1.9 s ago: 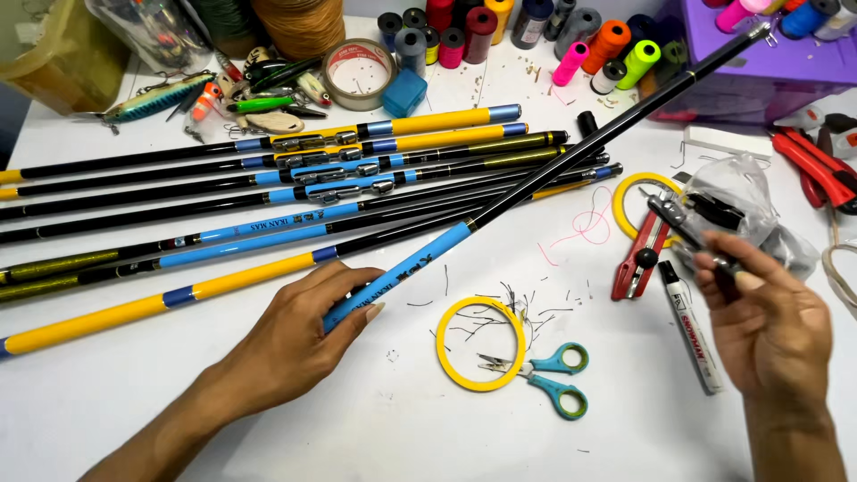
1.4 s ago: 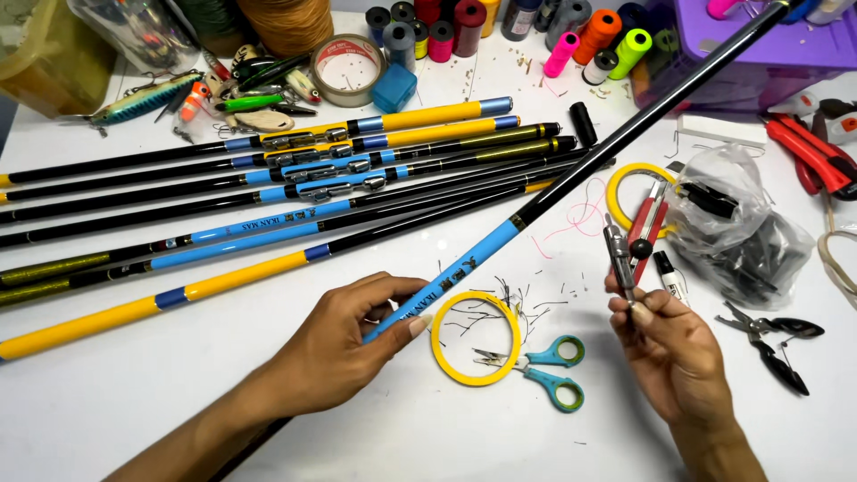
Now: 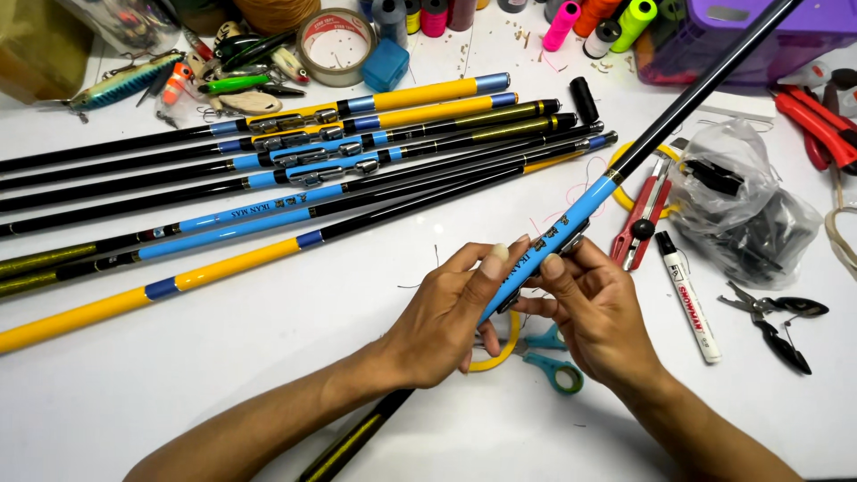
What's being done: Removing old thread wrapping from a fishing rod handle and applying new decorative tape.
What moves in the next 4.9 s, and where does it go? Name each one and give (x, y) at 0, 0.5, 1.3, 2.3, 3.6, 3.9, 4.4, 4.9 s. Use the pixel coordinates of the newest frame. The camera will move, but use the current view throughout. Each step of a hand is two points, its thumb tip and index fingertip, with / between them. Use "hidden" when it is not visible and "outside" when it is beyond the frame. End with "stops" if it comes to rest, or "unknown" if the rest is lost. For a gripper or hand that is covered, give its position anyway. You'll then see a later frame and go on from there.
blue and black fishing rod: (578, 214) (581, 205) (585, 205) (621, 204) (597, 207) (597, 207) (597, 219) (593, 220)
metal reel seat: (542, 272) (547, 265) (551, 265) (578, 265) (557, 270) (557, 271) (539, 261) (536, 262)
left hand: (502, 258)/(535, 246) (505, 260)/(538, 235) (509, 265)/(538, 228) (474, 332)/(505, 331) (469, 338)/(500, 314) (471, 339)/(503, 317) (479, 349)/(496, 317) (479, 353)/(495, 322)
right hand: (547, 262)/(526, 244) (547, 257)/(530, 242) (549, 253)/(529, 238) (580, 261)/(560, 237) (560, 267)/(532, 228) (560, 269)/(532, 228) (552, 272)/(525, 243) (548, 271)/(525, 254)

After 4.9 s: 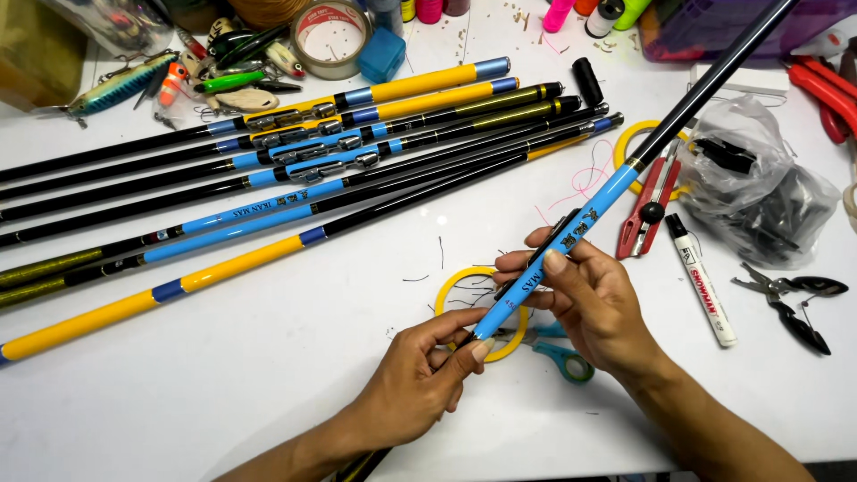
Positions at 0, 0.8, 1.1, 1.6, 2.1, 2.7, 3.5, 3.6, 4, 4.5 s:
left hand: (484, 346)/(500, 314) (485, 348)/(497, 310) (488, 349)/(500, 313) (489, 349)/(501, 315) (488, 346)/(503, 311) (486, 330)/(503, 324) stops

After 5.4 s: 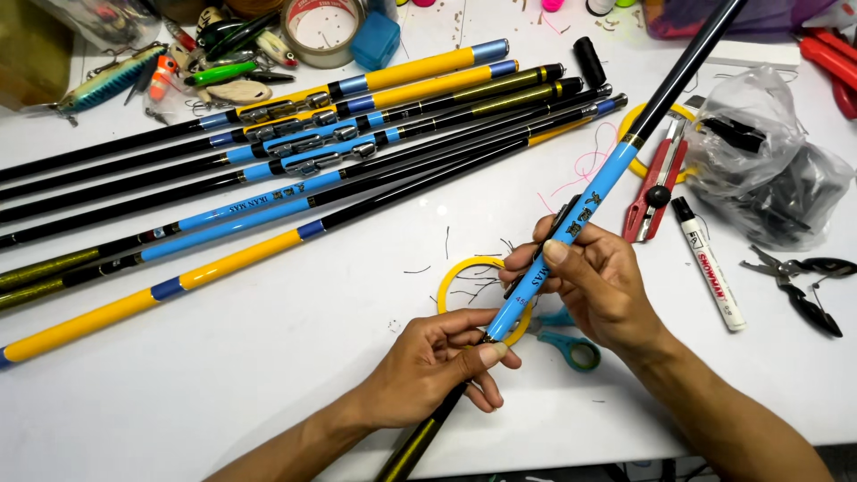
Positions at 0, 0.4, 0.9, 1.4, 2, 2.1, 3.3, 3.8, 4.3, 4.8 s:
blue and black fishing rod: (597, 190) (596, 193) (592, 195) (603, 192) (592, 198) (589, 201) (593, 233) (611, 242) (620, 243) (581, 272)
metal reel seat: (538, 248) (539, 249) (541, 244) (547, 244) (530, 238) (525, 237) (519, 257) (535, 264) (545, 270) (520, 306)
left hand: (497, 352)/(516, 316) (500, 355)/(514, 316) (509, 308)/(521, 291) (542, 300)/(558, 295) (502, 299)/(523, 275) (492, 299)/(506, 258) (544, 371)/(564, 337) unknown
right hand: (551, 251)/(532, 238) (549, 256)/(531, 240) (544, 258)/(523, 239) (552, 259)/(529, 235) (543, 269)/(505, 225) (537, 265)/(503, 229) (541, 234)/(509, 261) (564, 243)/(521, 252) (574, 250)/(529, 256) (530, 295)/(496, 303)

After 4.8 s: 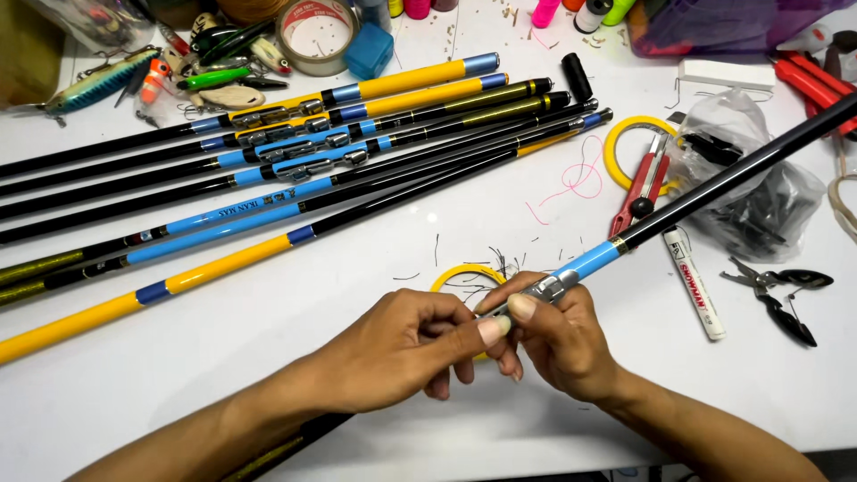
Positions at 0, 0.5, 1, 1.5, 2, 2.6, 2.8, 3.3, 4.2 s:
blue and black fishing rod: (568, 276) (538, 281) (519, 274) (522, 276) (524, 278) (503, 267) (450, 231) (413, 218) (409, 213)
metal reel seat: (509, 309) (484, 324) (470, 320) (475, 322) (478, 321) (460, 312) (415, 284) (382, 271) (384, 265)
left hand: (498, 325)/(478, 363) (476, 336)/(463, 384) (467, 330)/(447, 377) (473, 331)/(460, 373) (484, 330)/(468, 366) (462, 321)/(467, 354) (419, 286)/(429, 320) (385, 273)/(403, 304) (386, 268)/(402, 291)
right hand: (518, 299)/(486, 306) (488, 314)/(461, 322) (510, 290)/(464, 289) (493, 297)/(479, 301) (493, 299)/(480, 303) (490, 299)/(460, 280) (472, 329)/(465, 295) (490, 314)/(509, 297) (497, 305)/(512, 302)

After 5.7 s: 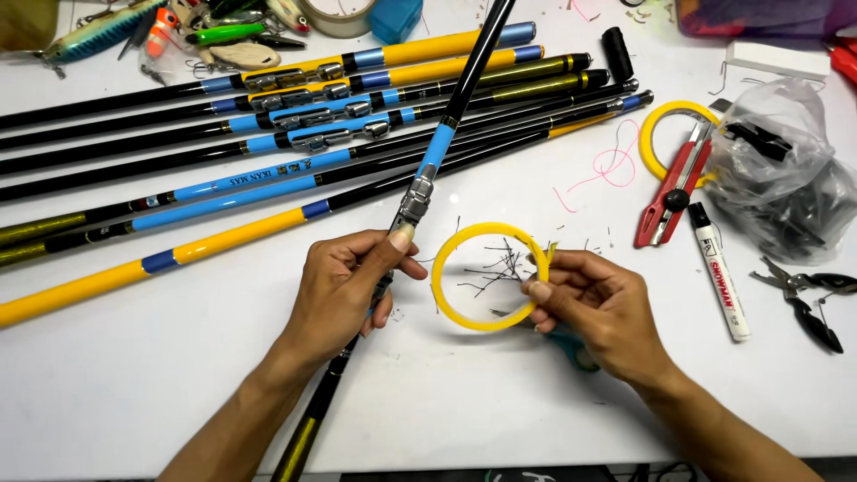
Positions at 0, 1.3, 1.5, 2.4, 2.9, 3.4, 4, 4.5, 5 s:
blue and black fishing rod: (426, 174) (444, 188) (442, 187) (444, 191) (442, 189) (445, 193) stops
metal reel seat: (400, 230) (419, 242) stops
thin yellow tape roll: (490, 276) (460, 290) stops
left hand: (403, 234)/(418, 255) (421, 240)/(435, 261) (420, 240)/(434, 260) (420, 243)/(435, 264) (418, 241)/(433, 265) (422, 245)/(435, 272) (422, 247)/(434, 273) (419, 252)/(432, 280) (420, 246)/(435, 273)
right hand: (540, 288)/(536, 261) (528, 254)/(512, 252) (555, 226)/(552, 253) (534, 223)/(539, 242) (479, 282)/(485, 262) (495, 260)/(489, 269) (526, 234)/(530, 233) (504, 269)/(497, 268) (561, 226)/(542, 202)

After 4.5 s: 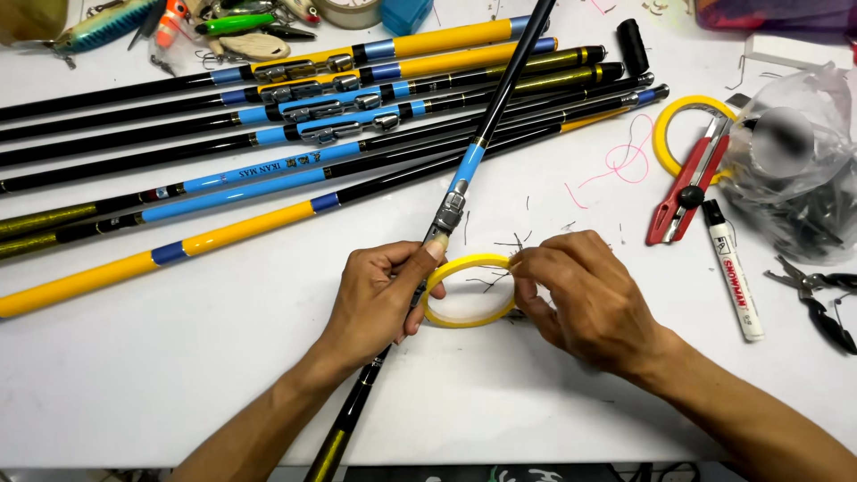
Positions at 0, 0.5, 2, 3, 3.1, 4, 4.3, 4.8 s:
left hand: (432, 246)/(444, 275) (433, 241)/(448, 268) (431, 244)/(443, 272) (431, 246)/(442, 275) (431, 244)/(443, 274) (439, 243)/(440, 294) (437, 241)/(437, 295) (435, 240)/(441, 281)
right hand: (519, 265)/(512, 264) (577, 222)/(559, 197) (561, 224)/(560, 204) (487, 270)/(491, 247) (493, 262)/(492, 248) (421, 315)/(446, 305) (435, 325)/(447, 319) (446, 309)/(443, 297)

